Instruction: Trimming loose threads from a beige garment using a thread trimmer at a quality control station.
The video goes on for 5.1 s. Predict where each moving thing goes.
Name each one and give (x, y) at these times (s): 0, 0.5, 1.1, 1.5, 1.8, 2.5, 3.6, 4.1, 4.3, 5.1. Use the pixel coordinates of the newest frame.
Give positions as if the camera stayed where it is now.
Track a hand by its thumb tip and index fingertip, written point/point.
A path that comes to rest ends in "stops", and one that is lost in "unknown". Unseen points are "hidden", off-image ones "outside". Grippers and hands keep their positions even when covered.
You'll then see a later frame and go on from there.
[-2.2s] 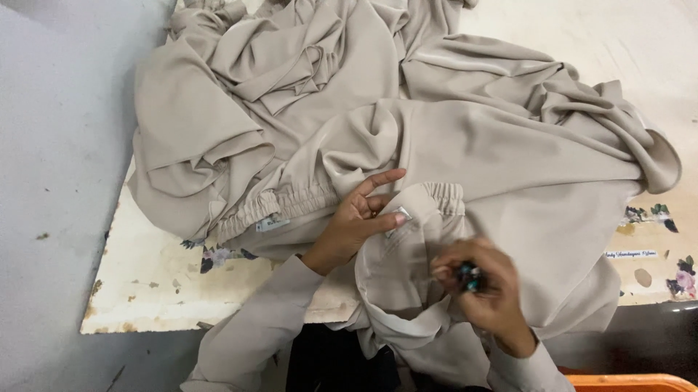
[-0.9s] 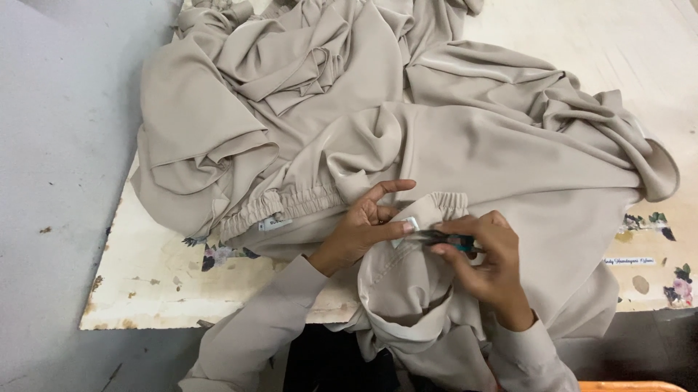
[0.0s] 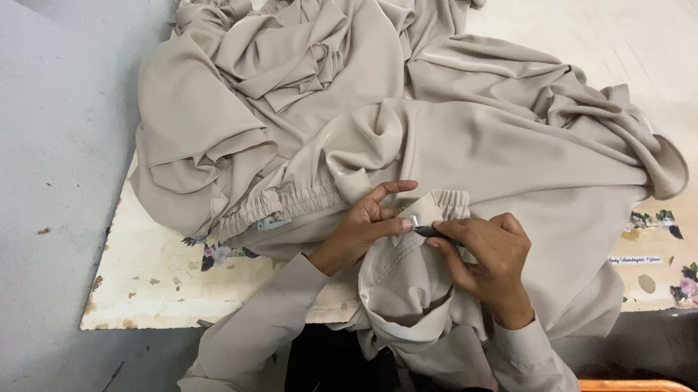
black and teal thread trimmer: (438, 233) (436, 230) (434, 231) (430, 233) (428, 233) (420, 279) (439, 240) (436, 238) (431, 240) (429, 237)
left hand: (416, 227)/(419, 185) (412, 219)/(416, 187) (420, 243)/(410, 187) (417, 241)/(409, 189) (415, 240)/(409, 188) (407, 207)/(405, 167) (409, 235)/(428, 197) (412, 239)/(431, 199) stops
right hand: (429, 233)/(434, 225) (432, 229)/(434, 227) (437, 230)/(439, 225) (433, 233)/(436, 229) (434, 229)/(436, 229) (432, 273)/(407, 266) (446, 237)/(449, 231) (442, 227)/(429, 228) (435, 228)/(426, 229) (443, 225)/(432, 227)

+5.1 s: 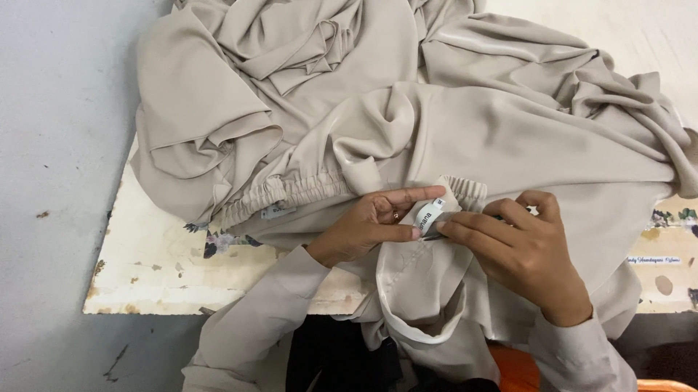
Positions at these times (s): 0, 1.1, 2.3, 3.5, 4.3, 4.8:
black and teal thread trimmer: (441, 234) (444, 238) (444, 238) (515, 250) (487, 276) (621, 254)
beige garment with elastic waistband: (423, 290) (424, 289) (423, 290) (430, 290) (462, 346) (454, 331)
left hand: (421, 236)/(444, 192) (422, 234)/(444, 190) (420, 231)/(436, 184) (421, 226)/(429, 177) (462, 318)/(454, 257) (333, 287)/(323, 317)
right hand: (456, 222)/(444, 223) (460, 225)/(448, 225) (450, 236)/(446, 229) (488, 233)/(490, 239) (467, 289)/(438, 247) (607, 230)/(591, 230)

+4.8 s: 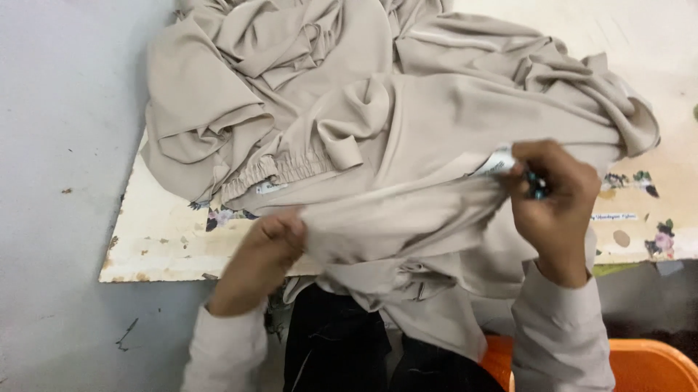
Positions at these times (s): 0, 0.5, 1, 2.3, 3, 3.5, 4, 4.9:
black and teal thread trimmer: (534, 183) (552, 196) (476, 215) (492, 208) (489, 217) (436, 239) (484, 222) (433, 231)
beige garment with elastic waistband: (409, 256) (414, 237) (403, 246) (417, 256) (405, 265) (403, 269) stops
left hand: (312, 232)/(303, 252) (313, 175)/(319, 197) (358, 211)/(377, 189) (376, 247)/(379, 235) (345, 226)/(357, 244) (389, 230)/(390, 235) (379, 232)/(375, 227) (389, 244)/(383, 251)
right hand: (524, 165)/(511, 166) (522, 172)/(517, 186) (435, 192)/(439, 193) (486, 202)/(468, 180) (455, 219)/(452, 222) (438, 243)/(395, 211) (465, 225)/(486, 211) (424, 234)/(448, 234)

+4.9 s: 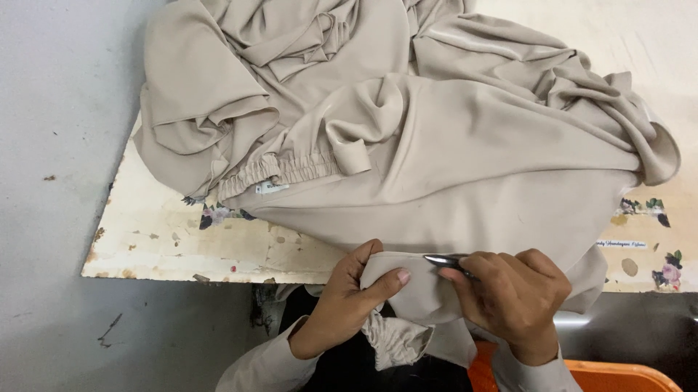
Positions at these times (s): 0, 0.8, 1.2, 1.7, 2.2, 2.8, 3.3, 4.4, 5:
black and teal thread trimmer: (454, 262) (562, 263) (568, 253) (498, 272) (509, 280) (495, 288) (457, 278) (571, 239) (512, 261)
beige garment with elastic waistband: (419, 305) (420, 302) (420, 302) (423, 303) (423, 304) (421, 306) (413, 306) (448, 279) (423, 283)
left hand: (404, 271)/(396, 277) (398, 271)/(394, 268) (392, 266)/(379, 270) (398, 268)/(389, 273) (396, 267)/(387, 266) (417, 293)/(386, 266) (415, 281)/(372, 264) (375, 265)/(385, 268) (384, 254)/(382, 237)
right hand: (443, 265)/(469, 267) (549, 222)/(539, 234) (554, 216)/(549, 228) (476, 262)/(465, 262) (451, 304)/(463, 254) (462, 277)/(463, 277) (438, 275)/(455, 267) (564, 232)/(554, 215) (474, 266)/(492, 238)

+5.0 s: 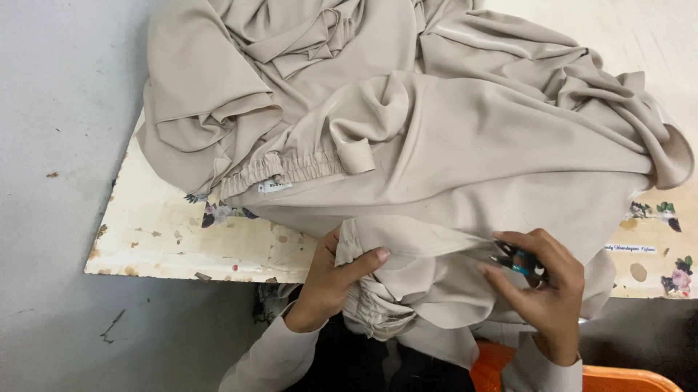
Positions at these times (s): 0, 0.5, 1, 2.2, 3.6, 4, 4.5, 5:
black and teal thread trimmer: (517, 260) (503, 228) (478, 270) (436, 277) (512, 216) (438, 255) (450, 246) (466, 233)
beige garment with elastic waistband: (425, 283) (436, 279) (419, 277) (394, 265) (407, 271) (373, 260) (500, 182) (390, 242)
left hand: (386, 253)/(384, 236) (404, 310)/(416, 247) (388, 256)/(386, 221) (382, 235)/(345, 157) (368, 247)/(366, 198) (300, 214)/(295, 171) (314, 40)/outside (326, 189)/(328, 82)
right hand: (478, 266)/(497, 236) (511, 221)/(490, 197) (446, 263)/(448, 269) (419, 275)/(412, 253) (489, 196)/(475, 209) (412, 262)/(409, 243) (536, 248)/(544, 225) (419, 231)/(423, 218)

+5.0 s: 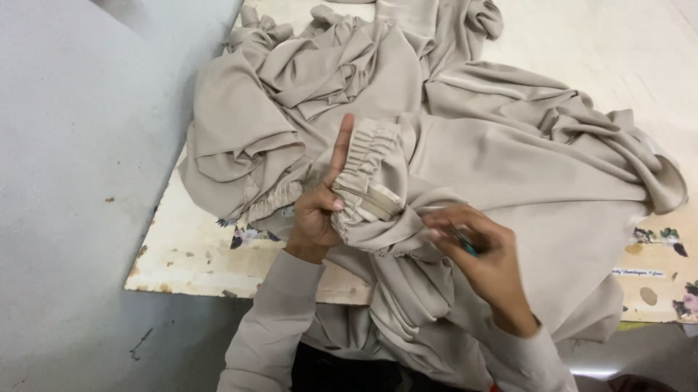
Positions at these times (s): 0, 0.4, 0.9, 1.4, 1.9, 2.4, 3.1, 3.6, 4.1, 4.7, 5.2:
black and teal thread trimmer: (464, 241) (422, 228) (400, 258) (407, 273) (431, 243) (437, 296) (442, 251) (445, 240) (471, 232) (447, 255) (430, 268)
beige garment with elastic waistband: (398, 250) (387, 245) (383, 248) (383, 255) (391, 270) (375, 268) (378, 274) (390, 276) (391, 277) (388, 279) (387, 282)
left hand: (343, 202)/(346, 117) (330, 208)/(314, 142) (363, 222)/(363, 225) (326, 231)/(335, 235) (398, 240)/(409, 217) (292, 177)/(309, 196) (340, 214)/(338, 219) (377, 270)/(386, 248) (388, 266)/(356, 257) (388, 264)/(352, 261) (391, 269)/(354, 263)
right hand: (423, 239)/(426, 228) (398, 221)/(403, 216) (401, 239)/(383, 237) (426, 258)/(402, 248) (402, 238)/(407, 247) (418, 304)/(417, 297) (408, 248)/(410, 254) (420, 236)/(431, 246) (455, 218)/(447, 220) (424, 266)/(434, 240) (415, 269)/(423, 261)

